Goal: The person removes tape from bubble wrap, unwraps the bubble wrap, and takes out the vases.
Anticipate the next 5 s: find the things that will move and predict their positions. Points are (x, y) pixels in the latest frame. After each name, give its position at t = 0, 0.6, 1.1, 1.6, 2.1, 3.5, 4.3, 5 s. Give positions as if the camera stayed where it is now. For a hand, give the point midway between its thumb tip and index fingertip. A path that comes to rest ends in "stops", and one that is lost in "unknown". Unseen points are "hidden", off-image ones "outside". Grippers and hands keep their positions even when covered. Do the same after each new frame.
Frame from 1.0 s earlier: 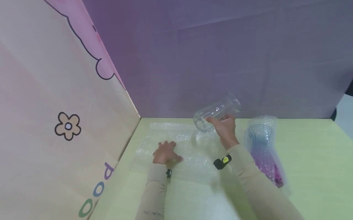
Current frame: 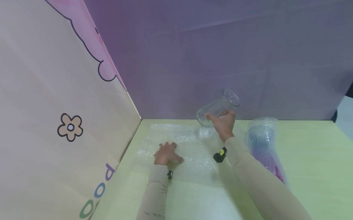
clear glass vase: (217, 109) (218, 109) (219, 109) (216, 110) (210, 112) (205, 114) (201, 114) (200, 114)
right hand: (214, 113) (216, 113) (215, 113) (213, 114) (210, 115) (206, 117) (204, 117) (203, 118)

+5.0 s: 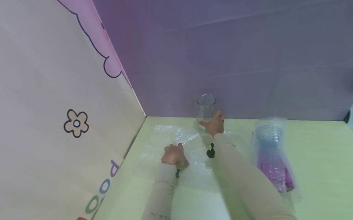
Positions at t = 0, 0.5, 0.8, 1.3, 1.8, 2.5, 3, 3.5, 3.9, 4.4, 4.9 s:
bubble wrap sheet: (274, 158) (274, 158) (274, 158) (274, 158) (274, 158) (274, 158) (274, 158) (274, 158) (274, 158) (274, 158) (281, 166)
left hand: (184, 155) (184, 156) (184, 156) (182, 154) (178, 155) (176, 151) (205, 146) (265, 164) (285, 176) (285, 177) (282, 171)
right hand: (209, 117) (216, 118) (231, 112) (291, 125) (288, 136) (286, 144) (282, 145) (283, 150) (283, 151) (282, 152) (281, 154)

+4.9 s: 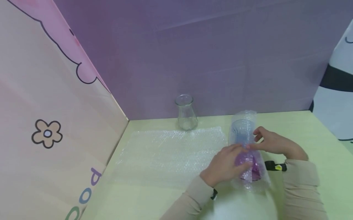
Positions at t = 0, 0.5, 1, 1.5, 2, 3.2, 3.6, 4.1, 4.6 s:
right hand: (251, 141) (250, 141) (252, 141) (253, 142) (252, 143) (256, 150) (257, 147) (253, 144) (252, 144)

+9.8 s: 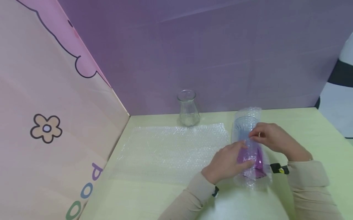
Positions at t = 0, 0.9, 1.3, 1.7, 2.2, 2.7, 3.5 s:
bubble wrap sheet: (250, 147) (251, 147) (251, 147) (251, 147) (252, 147) (256, 149) (261, 150)
right hand: (251, 139) (251, 137) (252, 137) (256, 133) (257, 130) (267, 126) (284, 133)

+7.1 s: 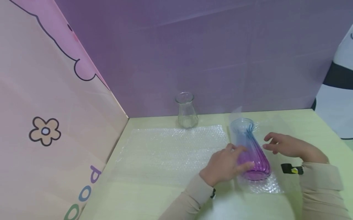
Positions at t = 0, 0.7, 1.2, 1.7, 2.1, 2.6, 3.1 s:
bubble wrap sheet: (259, 153) (254, 153) (250, 154) (248, 155) (246, 156) stops
left hand: (251, 156) (240, 152) (225, 148) (220, 146) (216, 144) (215, 148) (215, 151)
right hand: (265, 144) (266, 145) (267, 146) (266, 146) (265, 145) (261, 138) (253, 139)

